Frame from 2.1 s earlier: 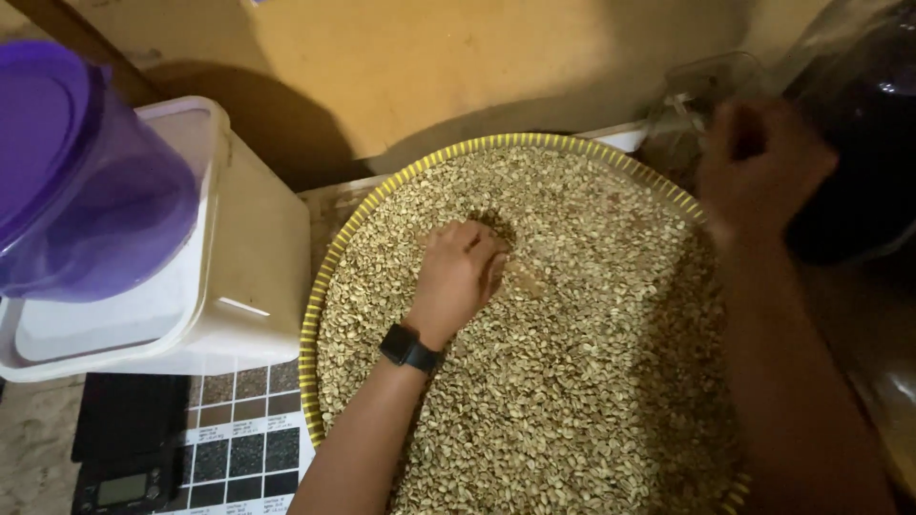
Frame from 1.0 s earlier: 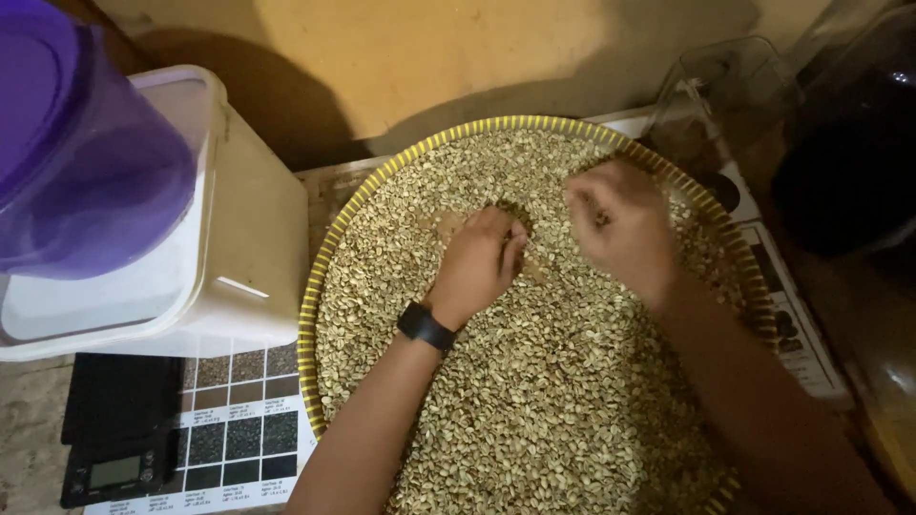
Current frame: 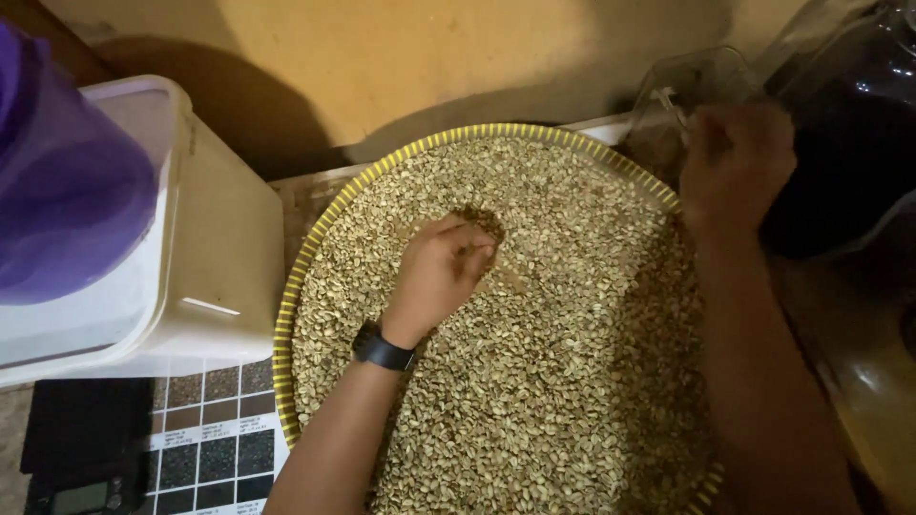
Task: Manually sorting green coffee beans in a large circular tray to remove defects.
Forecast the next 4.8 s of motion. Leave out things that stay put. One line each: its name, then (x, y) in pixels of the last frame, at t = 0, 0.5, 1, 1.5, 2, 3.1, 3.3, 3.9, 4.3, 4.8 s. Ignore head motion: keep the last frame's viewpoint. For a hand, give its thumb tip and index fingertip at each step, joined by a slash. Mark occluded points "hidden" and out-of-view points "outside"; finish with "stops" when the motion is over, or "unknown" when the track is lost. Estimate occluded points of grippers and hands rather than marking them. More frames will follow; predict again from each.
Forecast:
left hand: (487, 255)/(493, 252) (528, 287)/(532, 280) (507, 289)/(512, 283) (477, 265)/(483, 260) (478, 269)/(482, 262) (519, 277)/(520, 273) (519, 275)/(522, 267) (522, 274)/(520, 271) (520, 266)/(512, 261) (519, 266)/(516, 259)
right hand: (700, 124)/(707, 116) (652, 137)/(656, 142) (547, 277)/(543, 281) (548, 274)/(542, 277) (542, 271)/(541, 277) (548, 263)/(545, 265) (559, 259)/(553, 261) (560, 271)/(551, 272) (554, 269)/(554, 273) (574, 197)/(575, 193)

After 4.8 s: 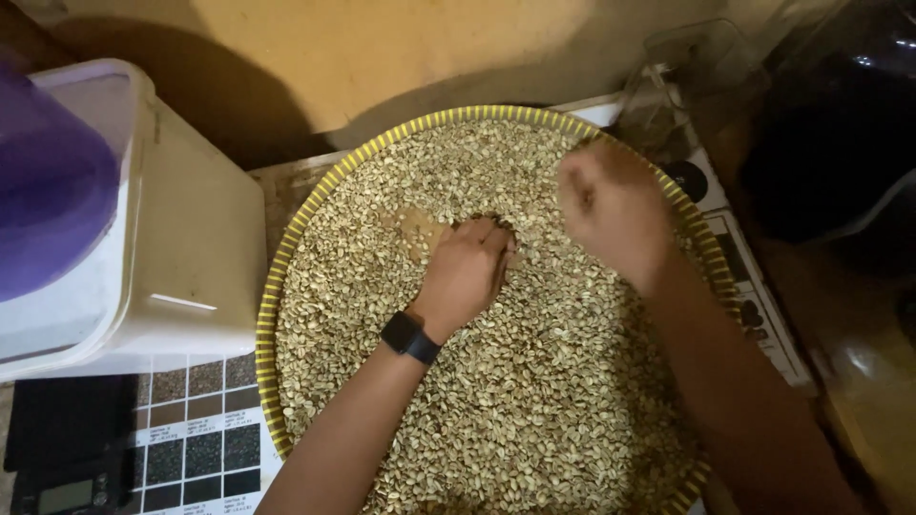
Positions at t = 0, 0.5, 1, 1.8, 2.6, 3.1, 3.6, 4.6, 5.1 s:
left hand: (510, 254)/(506, 247) (515, 236)/(505, 242) (494, 225)/(496, 221) (416, 216)/(392, 173) (605, 418)/(606, 341) (493, 257)/(503, 233) (423, 212)/(419, 186) (433, 220)/(421, 186) (550, 317)/(551, 258)
right hand: (566, 182)/(566, 177) (698, 105)/(704, 84) (508, 227)/(501, 212) (695, 98)/(701, 96) (599, 148)/(597, 136) (530, 201)/(533, 177) (449, 317)/(440, 243) (465, 269)/(451, 241) (516, 203)/(509, 189)

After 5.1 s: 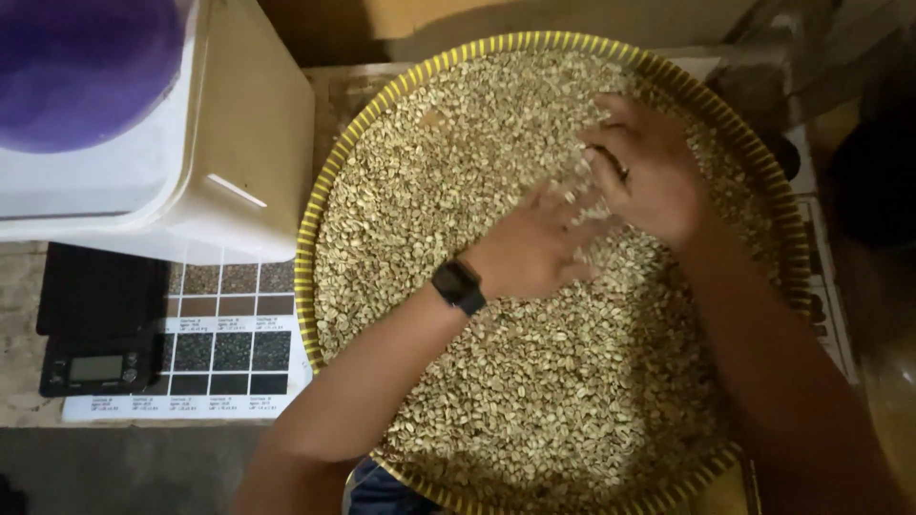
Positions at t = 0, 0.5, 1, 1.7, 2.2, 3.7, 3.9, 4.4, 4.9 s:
left hand: (605, 278)/(617, 217) (546, 199)/(551, 150) (546, 198)/(548, 150) (544, 197)/(547, 152) (519, 188)/(521, 173) (496, 305)/(517, 271) (489, 303)/(501, 298) (493, 286)/(496, 288) (506, 279)/(516, 278)
right hand: (589, 152)/(585, 134) (510, 326)/(504, 330) (514, 316)/(505, 317) (513, 321)/(501, 296) (579, 240)/(578, 227) (723, 75)/(735, 63) (650, 111)/(653, 84) (570, 176)/(567, 156) (558, 196)/(555, 193)

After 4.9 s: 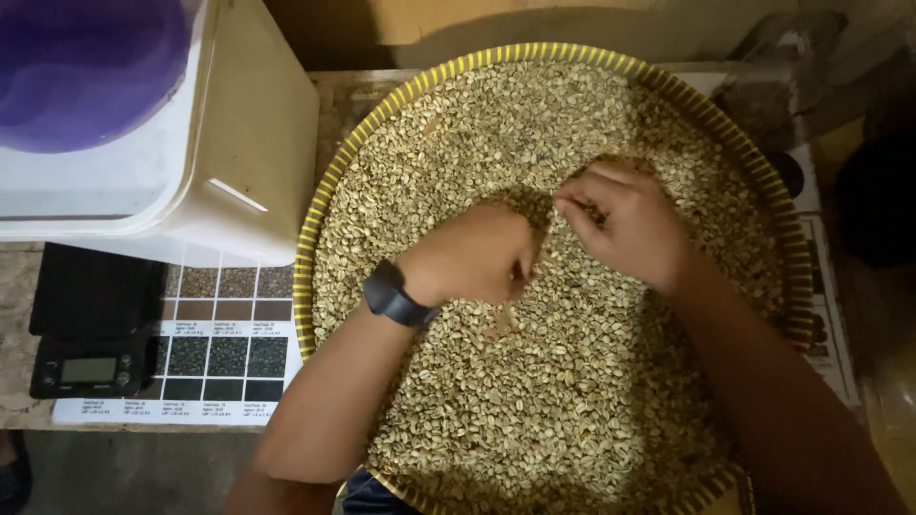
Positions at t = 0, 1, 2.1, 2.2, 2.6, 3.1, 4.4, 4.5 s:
pile of green coffee beans: (550, 283) (549, 296) (540, 288) (547, 284) (553, 275) (537, 290) (557, 295) (567, 291)
left hand: (508, 284)/(518, 282) (521, 187)/(509, 176) (469, 164)/(454, 92) (464, 156)/(451, 93) (459, 146)/(448, 89) (564, 233)/(547, 161) (617, 361)/(627, 297) (604, 363)/(623, 318)
right hand: (564, 200)/(560, 197) (629, 154)/(629, 141) (520, 121)/(515, 102) (507, 120)/(509, 84) (501, 212)/(480, 184) (613, 266)/(594, 241) (636, 272)/(618, 260) (632, 281)/(616, 266)

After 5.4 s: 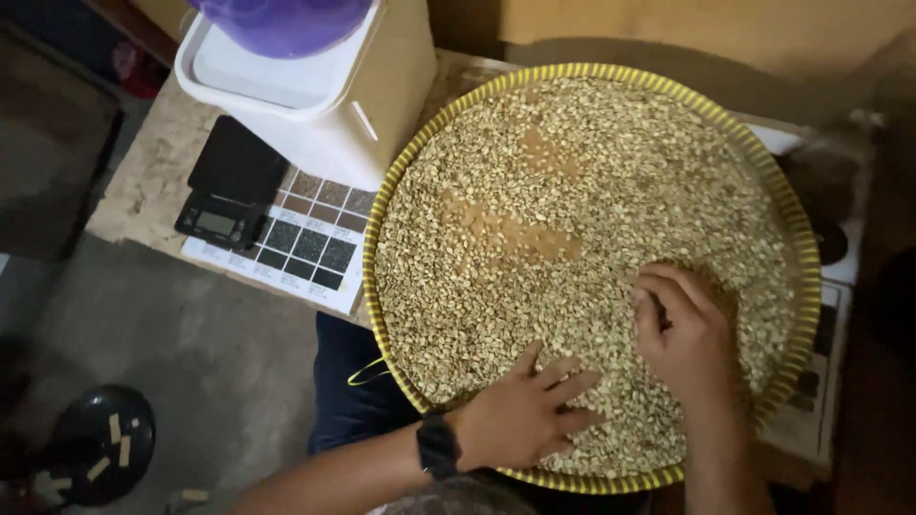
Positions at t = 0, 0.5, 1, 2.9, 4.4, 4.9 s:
pile of green coffee beans: (590, 275) (573, 282) (573, 284) (571, 286) (582, 278) (571, 266)
left hand: (565, 449)/(597, 416) (562, 442)/(589, 409) (520, 358)/(548, 336) (538, 459)/(581, 422) (547, 247)/(517, 177) (506, 244)/(496, 177)
right hand: (646, 297)/(638, 278) (674, 351)/(671, 343) (488, 481)/(485, 468) (529, 476)/(524, 451) (570, 413)/(571, 391) (613, 390)/(619, 363)

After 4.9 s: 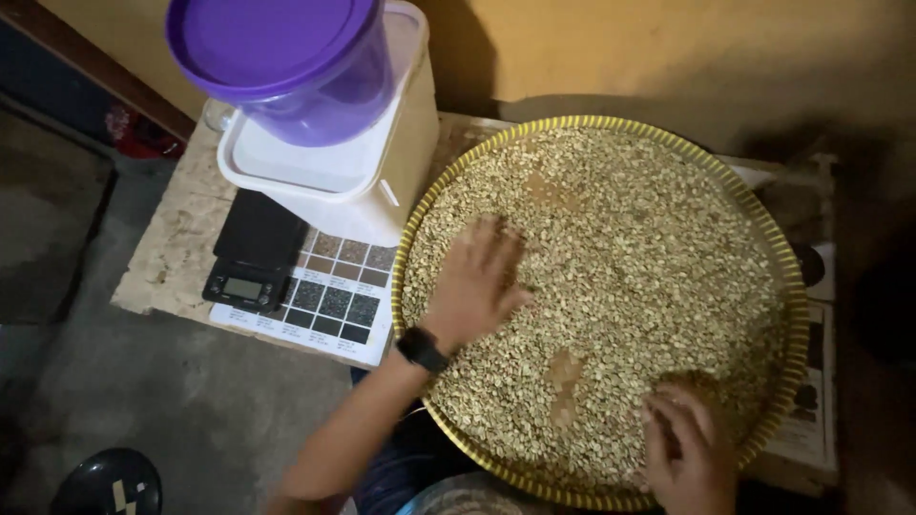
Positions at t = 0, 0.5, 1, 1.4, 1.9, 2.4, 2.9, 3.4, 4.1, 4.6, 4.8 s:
left hand: (538, 292)/(520, 229) (571, 251)/(541, 194) (599, 374)/(606, 303) (540, 347)/(528, 286) (538, 346)/(526, 287) (530, 340)/(516, 291) (511, 293)/(508, 243) (598, 258)/(589, 200) (578, 321)/(585, 287) (533, 253)/(528, 205) (533, 252)/(529, 206)
right hand: (646, 423)/(650, 396) (651, 390)/(715, 356) (634, 387)/(697, 354) (601, 357)/(654, 318) (594, 261)/(618, 238) (537, 299)/(547, 255) (553, 309)/(547, 278) (592, 272)/(596, 248) (599, 276)/(605, 255) (626, 258)/(657, 229) (609, 269)/(625, 234)

